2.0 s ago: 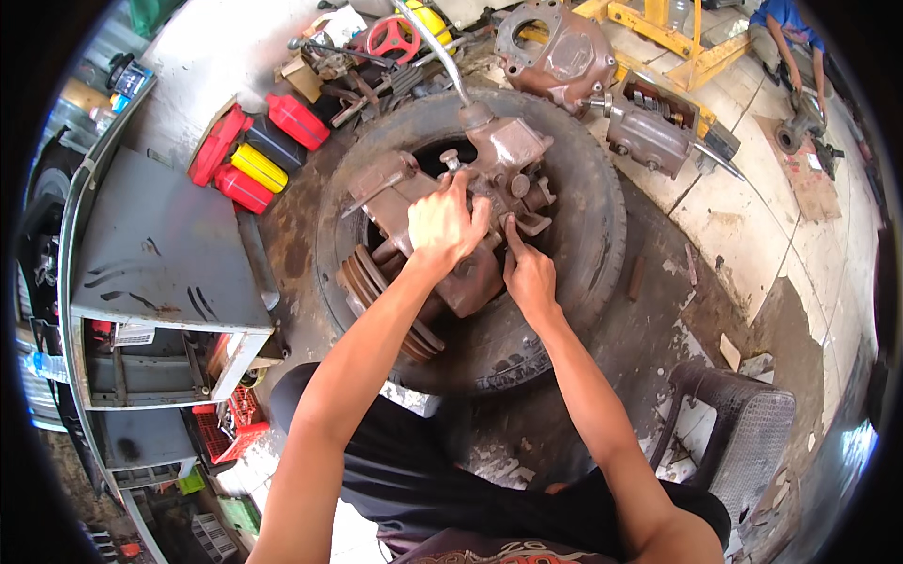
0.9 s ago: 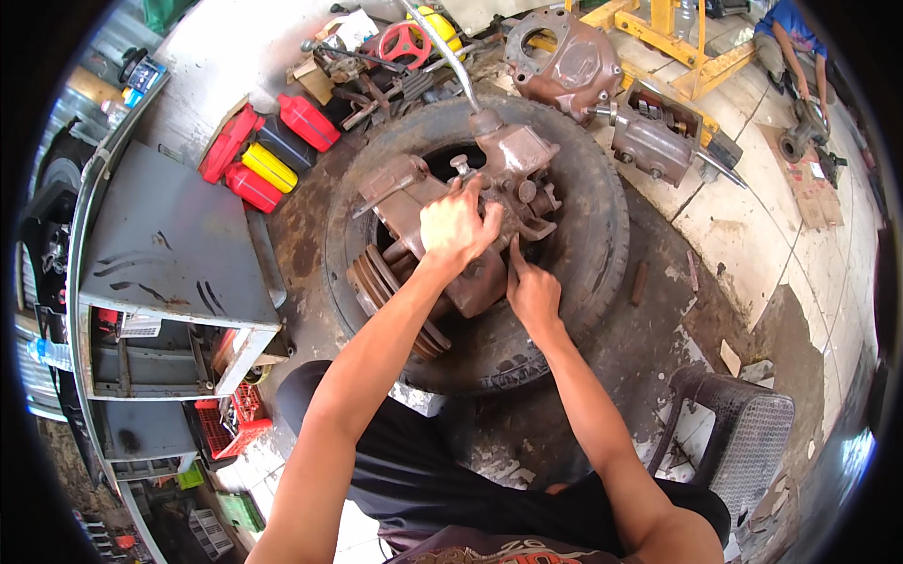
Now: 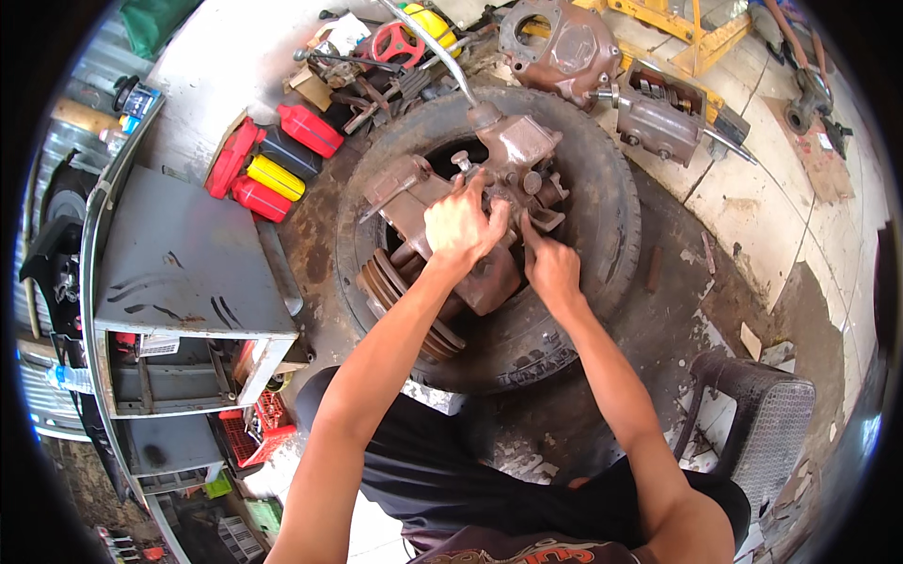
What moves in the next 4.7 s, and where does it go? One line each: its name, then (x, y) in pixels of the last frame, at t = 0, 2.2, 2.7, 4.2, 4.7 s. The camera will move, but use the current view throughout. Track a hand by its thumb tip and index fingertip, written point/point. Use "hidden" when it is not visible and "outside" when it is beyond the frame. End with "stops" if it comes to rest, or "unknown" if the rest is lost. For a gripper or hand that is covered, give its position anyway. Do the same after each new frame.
flat rusty metal file: (525, 226) (530, 229) (546, 247) (578, 231) (580, 230)
left hand: (496, 200)/(481, 173) (448, 185)/(435, 175) (485, 208)/(476, 188) (528, 261)/(537, 246) (528, 254)/(532, 244)
right hand: (529, 247)/(522, 216) (534, 240)/(529, 215) (541, 250)/(539, 231) (584, 231)/(581, 216) (587, 232)/(584, 217)

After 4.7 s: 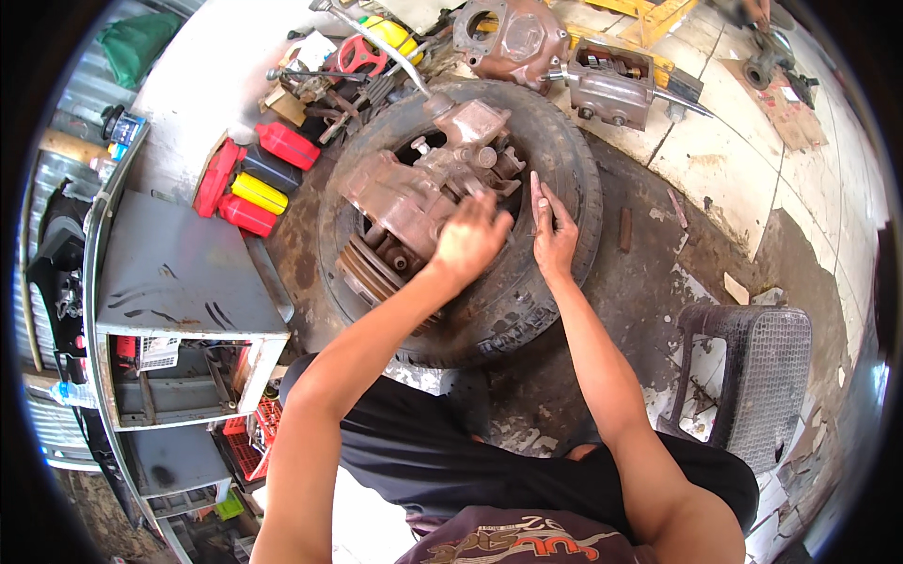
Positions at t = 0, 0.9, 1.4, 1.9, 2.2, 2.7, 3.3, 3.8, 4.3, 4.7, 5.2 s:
small gray brush: hidden hidden hidden hidden hidden hidden (499, 140) (477, 144) (465, 94) (464, 123) (440, 141)
left hand: (490, 228)/(492, 217) (512, 249)/(516, 234) (506, 225)/(510, 210) (491, 201)/(493, 187) (511, 234)/(514, 220) (497, 155)/(490, 146) (508, 166)/(502, 158) (493, 168)/(495, 164) (487, 108)/(465, 119) (489, 135)/(470, 151) (475, 182)/(471, 178)

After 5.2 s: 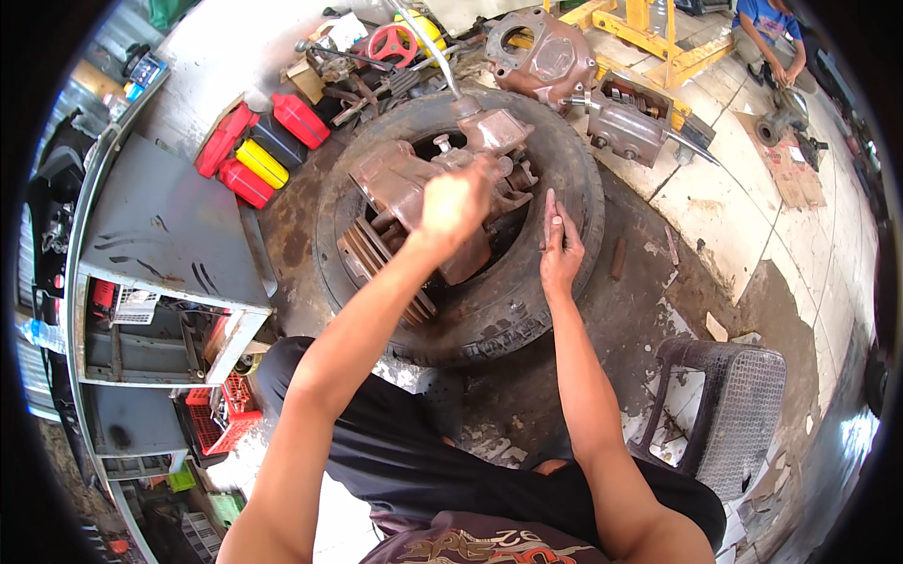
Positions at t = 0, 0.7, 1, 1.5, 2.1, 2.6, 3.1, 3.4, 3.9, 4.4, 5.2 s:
flat rusty metal file: (549, 216) (541, 211) (499, 230) (493, 221) (493, 235) (500, 215) (501, 224) (500, 224) (490, 215) (490, 217) (492, 222)
small gray brush: (465, 141) (424, 164) (404, 176) (436, 171) (422, 168) (480, 149) (495, 151) (485, 148) (457, 187) (452, 188) (448, 193)
left hand: (491, 187)/(487, 183) (508, 265)/(517, 256) (433, 161)/(431, 153) (453, 160)/(455, 154) (442, 154)/(453, 149) (488, 144)/(478, 141) (500, 146)/(485, 142) (495, 142)/(480, 141) (470, 175)/(459, 157) (464, 168)/(456, 155) (460, 171)/(455, 160)
right hand: (558, 215)/(553, 204) (540, 217)/(547, 203) (506, 238)/(505, 219) (497, 238)/(492, 210) (496, 243)/(490, 213) (507, 235)/(498, 203) (505, 235)/(500, 203) (501, 237)/(494, 209) (496, 233)/(487, 203) stops

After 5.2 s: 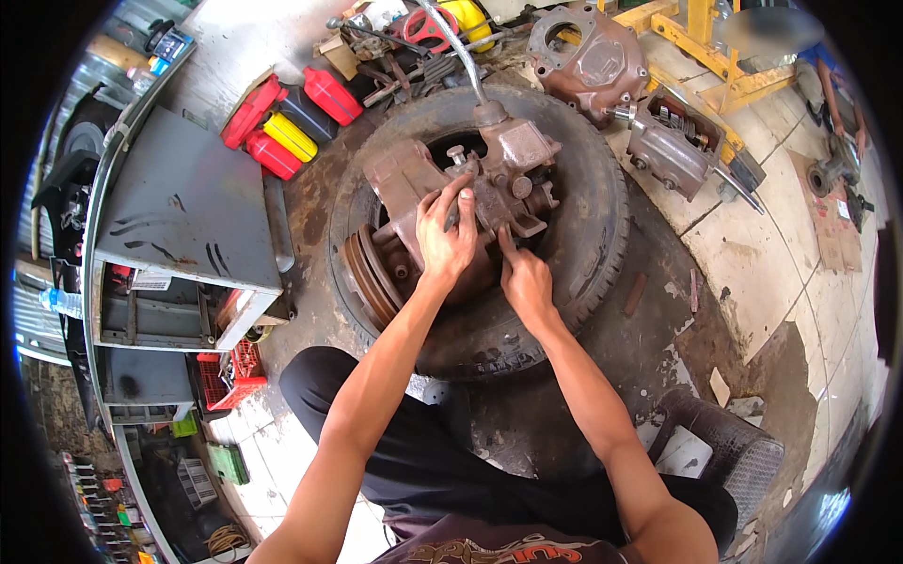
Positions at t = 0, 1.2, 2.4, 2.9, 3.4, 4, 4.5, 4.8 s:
flat rusty metal file: (504, 240) (498, 231) (501, 234) (515, 264) (565, 245) (559, 239) stops
left hand: (467, 191)/(466, 175) (457, 193)/(459, 180) (453, 195)/(456, 181) (475, 210)/(472, 188) (505, 299)/(510, 282) (521, 259)/(519, 242) (495, 242)/(502, 227) (513, 286)/(525, 272)
right hand: (506, 250)/(500, 219) (508, 258)/(498, 217) (507, 264)/(499, 222) (521, 271)/(506, 259) (573, 248)/(558, 228) (568, 246)/(558, 218) stops

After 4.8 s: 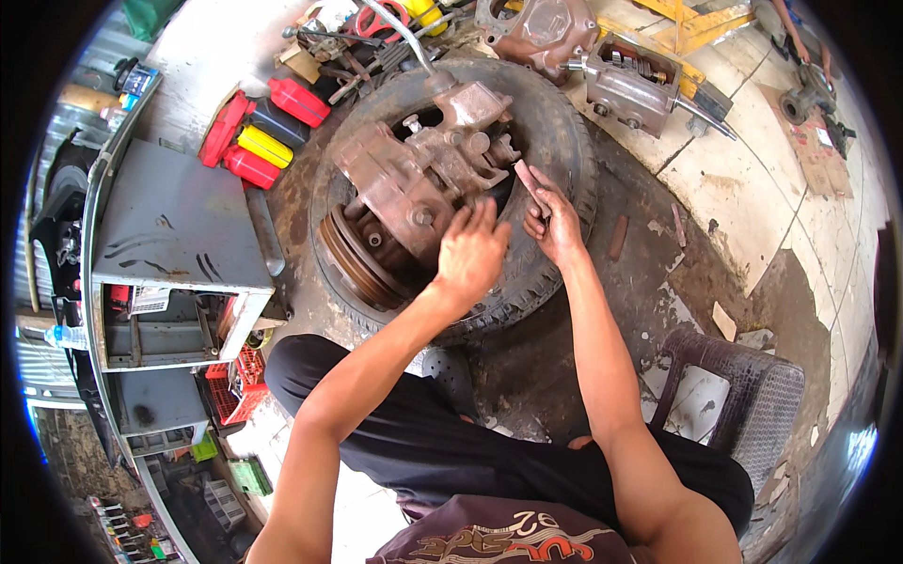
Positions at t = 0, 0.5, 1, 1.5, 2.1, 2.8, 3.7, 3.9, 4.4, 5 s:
flat rusty metal file: (532, 188) (506, 191) (453, 187) (460, 207) (460, 201) (459, 207) (455, 186) (464, 186) (476, 220) (481, 185)
left hand: (489, 240)/(498, 225) (443, 189)/(446, 174) (399, 148)/(393, 142) (396, 147)/(388, 141) (400, 150)/(392, 146) (394, 149)/(384, 142) (398, 148)/(390, 141) stops
right hand: (540, 192)/(530, 169) (510, 200)/(506, 175) (466, 210)/(451, 183) (475, 207)/(463, 178) (472, 224)/(454, 191) (470, 226)/(456, 189) (471, 215)/(456, 180) (474, 222)/(462, 183) (492, 233)/(481, 213) (479, 193)/(482, 174)

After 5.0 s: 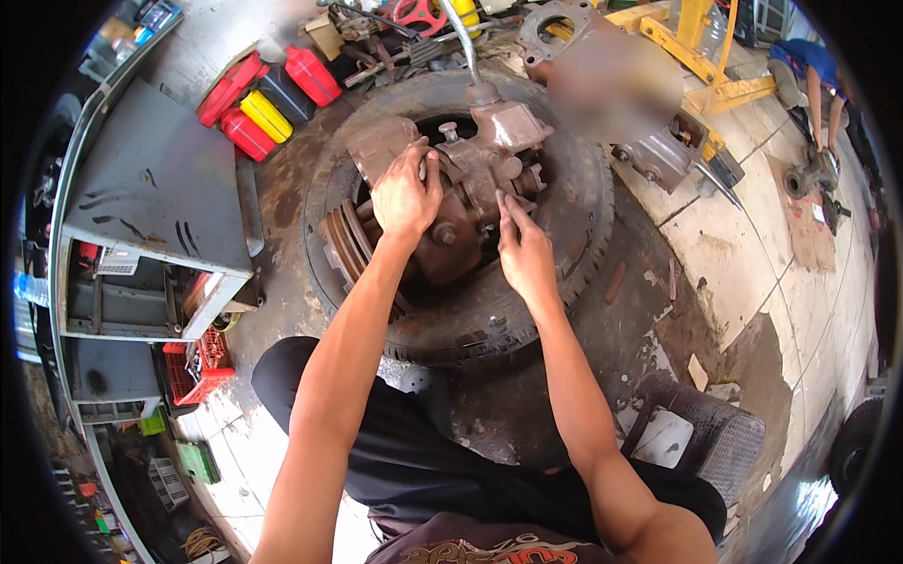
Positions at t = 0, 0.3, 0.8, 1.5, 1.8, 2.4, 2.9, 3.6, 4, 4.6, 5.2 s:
flat rusty metal file: (504, 210) (488, 184) (487, 185) (479, 186) (487, 185) (483, 208) (488, 201) (494, 180) (485, 196) (496, 183) (482, 198)
right hand: (502, 218)/(506, 198) (481, 199)/(494, 174) (478, 202)/(492, 179) (473, 211)/(480, 180) (482, 216)/(488, 183) (484, 227)/(488, 190) (484, 223)/(492, 186) (489, 208)/(492, 178) (482, 214)/(490, 178) stops

